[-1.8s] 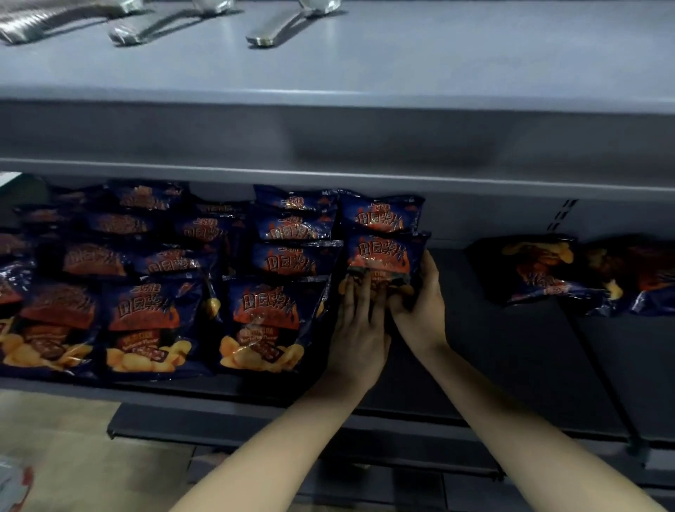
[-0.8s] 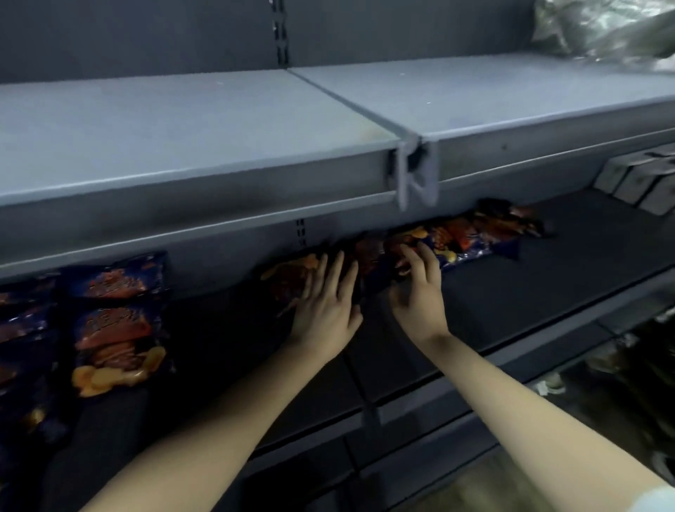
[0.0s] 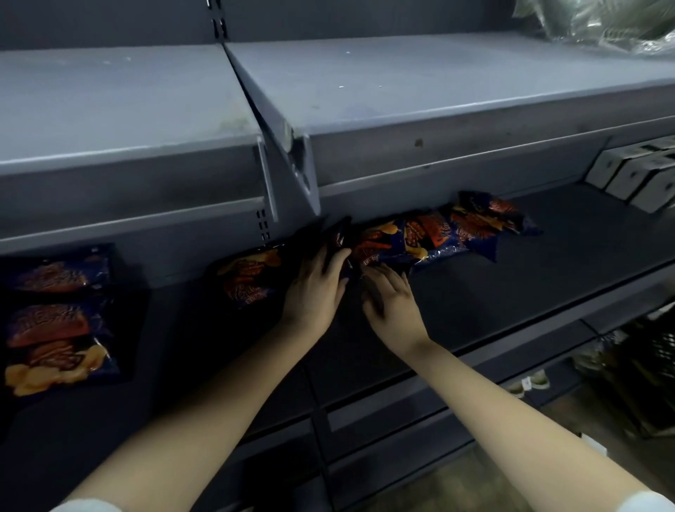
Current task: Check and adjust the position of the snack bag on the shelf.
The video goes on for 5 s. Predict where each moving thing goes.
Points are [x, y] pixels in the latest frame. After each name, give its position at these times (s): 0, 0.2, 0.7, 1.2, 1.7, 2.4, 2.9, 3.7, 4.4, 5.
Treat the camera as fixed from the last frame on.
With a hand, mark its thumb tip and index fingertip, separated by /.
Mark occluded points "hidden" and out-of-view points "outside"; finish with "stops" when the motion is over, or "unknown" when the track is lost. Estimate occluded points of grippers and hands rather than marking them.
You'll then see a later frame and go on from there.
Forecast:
blue chip bag: [331, 249] [331, 254] [252, 256] [113, 304] [82, 366] [62, 372] [59, 371] [46, 374] [41, 383] [41, 383]
left hand: [346, 276]/[344, 245] [334, 258]/[317, 234] [244, 264]/[218, 245] [36, 316]/[9, 293] [38, 389]/[24, 362] [67, 409]/[25, 363] [68, 401]/[32, 359] [59, 416]/[35, 362] [62, 427]/[55, 368] [192, 375]/[192, 325]
right hand: [367, 297]/[363, 263] [357, 292]/[362, 252] [250, 299]/[281, 246] [129, 323]/[119, 311] [92, 380]/[109, 355] [60, 392]/[110, 320] [59, 385]/[99, 325] [49, 402]/[105, 323] [100, 370]/[127, 314] [236, 319]/[246, 270]

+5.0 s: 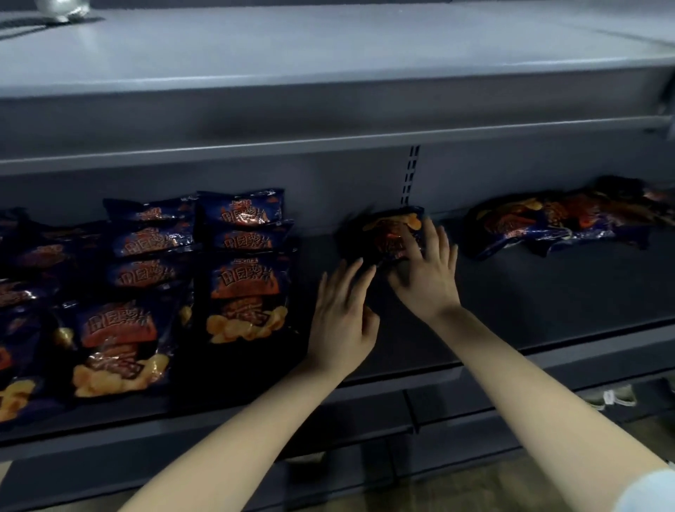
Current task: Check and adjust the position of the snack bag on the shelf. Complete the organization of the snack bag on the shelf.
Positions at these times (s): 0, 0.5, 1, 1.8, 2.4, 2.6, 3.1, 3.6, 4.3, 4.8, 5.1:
blue chip bag: [390, 234] [390, 237] [400, 255] [360, 347] [268, 319] [254, 295] [237, 313] [251, 330] [252, 325] [235, 344] [235, 344]
left hand: [366, 310]/[370, 265] [384, 301]/[382, 267] [385, 276]/[346, 254] [353, 333]/[334, 290] [200, 312]/[183, 277] [204, 321]/[198, 303] [218, 308]/[197, 284] [252, 370]/[204, 303] [240, 375]/[218, 308] [308, 354]/[282, 282] [397, 325]/[384, 258]
right hand: [391, 270]/[404, 226] [409, 275]/[392, 235] [425, 296]/[401, 278] [358, 293]/[351, 231] [274, 291]/[281, 241] [279, 275]/[308, 260] [246, 334]/[274, 262] [256, 351]/[296, 292] [254, 349]/[297, 301] [311, 334]/[345, 282] [419, 307]/[444, 267]

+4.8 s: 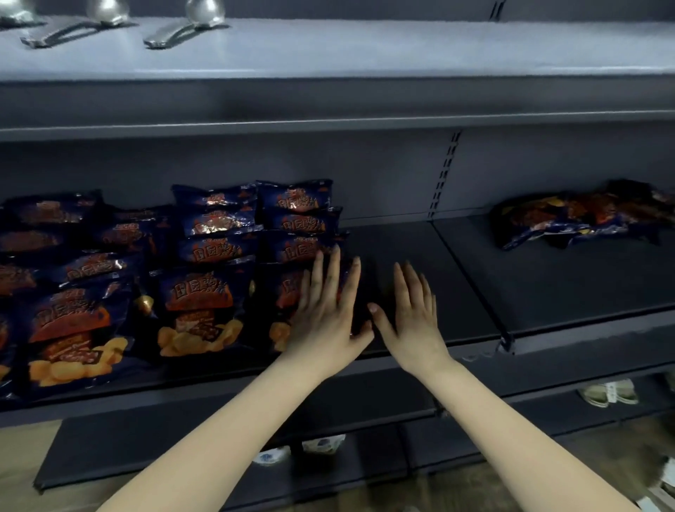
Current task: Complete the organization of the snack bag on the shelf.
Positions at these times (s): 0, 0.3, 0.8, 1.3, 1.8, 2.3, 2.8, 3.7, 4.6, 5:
blue chip bag: [593, 214] [593, 214] [593, 214] [593, 214] [597, 213] [636, 202] [522, 206] [413, 216] [420, 261] [370, 290]
blue chip bag: [536, 220] [536, 220] [536, 220] [536, 220] [536, 220] [525, 215] [519, 217] [505, 222] stops
left hand: [371, 320]/[351, 255] [444, 299]/[436, 238] [549, 284]/[544, 233] [558, 288]/[554, 245] [552, 280]/[548, 242] [563, 267]/[552, 233] [479, 218]/[448, 198] [413, 215]/[374, 212] [408, 275]/[394, 248] [359, 306]/[330, 263]
right hand: [373, 303]/[398, 260] [466, 283]/[483, 250] [589, 254]/[596, 233] [574, 257]/[572, 240] [589, 249]/[594, 236] [641, 241]/[648, 219] [539, 258]/[535, 226] [458, 267]/[475, 230] [437, 250]/[418, 244] [385, 271]/[362, 220]

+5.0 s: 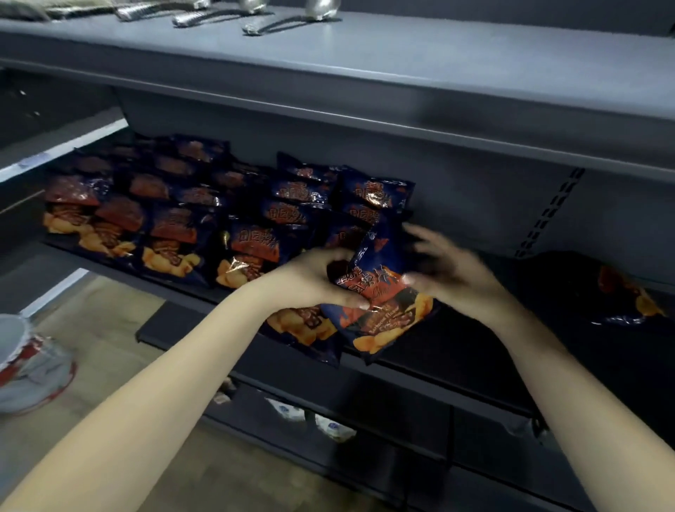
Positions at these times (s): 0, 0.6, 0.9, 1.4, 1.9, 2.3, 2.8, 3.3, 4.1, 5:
blue chip bag: [304, 320] [319, 312] [323, 318] [342, 279] [352, 278] [354, 274] [350, 275] [347, 273] [341, 274] [341, 274]
blue chip bag: [380, 293] [400, 257] [404, 272] [438, 270] [459, 280] [457, 246] [441, 225] [442, 218] stops
blue chip bag: [606, 293] [606, 293] [606, 293] [606, 293] [606, 293] [606, 293] [606, 293] [606, 293] [606, 293] outside
left hand: [367, 305]/[366, 258] [310, 343]/[325, 264] [312, 348]/[343, 275] [343, 294]/[353, 241] [376, 309]/[369, 244] [373, 306]/[371, 245] [373, 305]/[370, 245] [373, 306]/[370, 244] [595, 358]/[624, 298] outside
right hand: [398, 281]/[400, 226] [399, 262]/[404, 249] [405, 273]/[412, 264] [439, 272]/[448, 262] [471, 280]/[471, 274] [466, 253]/[478, 247] [445, 239]/[464, 229] [457, 277]/[485, 257] outside outside

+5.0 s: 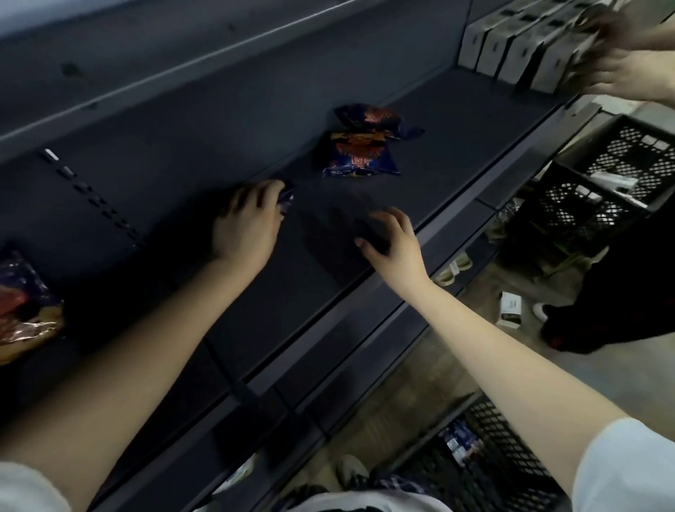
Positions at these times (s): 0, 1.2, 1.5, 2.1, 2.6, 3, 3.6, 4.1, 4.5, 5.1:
blue chip bag: [269, 201] outside outside outside outside outside [29, 346] [13, 346] outside outside
left hand: [276, 211]/[274, 184] [44, 461]/outside outside outside outside outside [109, 436]/[87, 404] [103, 438]/[109, 406] [111, 440]/[113, 410] [239, 346]/[241, 324]
right hand: [358, 240]/[370, 214] [2, 368]/[40, 350] [4, 329]/[0, 372] [3, 439]/outside outside outside [73, 354]/[66, 308] [70, 344]/[78, 289] [75, 357]/[91, 299] [288, 310]/[305, 269]

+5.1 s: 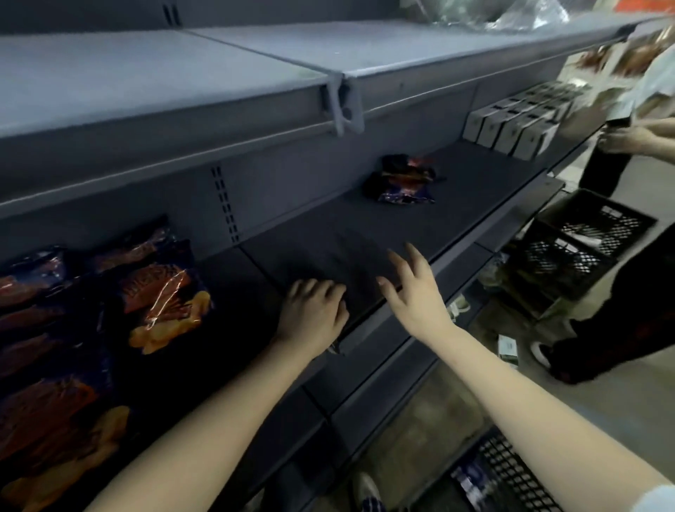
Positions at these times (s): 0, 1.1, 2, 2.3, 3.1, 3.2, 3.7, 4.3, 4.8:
blue chip bag: [401, 189] [405, 183] [321, 230] [235, 289] [141, 391] [162, 330] [188, 320] [181, 322] [175, 328]
left hand: [338, 307]/[336, 293] [386, 223]/[378, 202] [303, 227]/[290, 230] [239, 303]/[226, 275] [75, 336]/[79, 323] [45, 336]/[69, 315] [187, 345]/[120, 299] [170, 377]/[140, 327] [188, 359]/[159, 306]
right hand: [380, 277]/[390, 251] [401, 205]/[395, 177] [323, 261]/[315, 227] [264, 323]/[250, 278] [166, 362]/[164, 353] [186, 313]/[191, 307] [206, 338]/[213, 296] [195, 339]/[222, 269] [203, 326]/[223, 268]

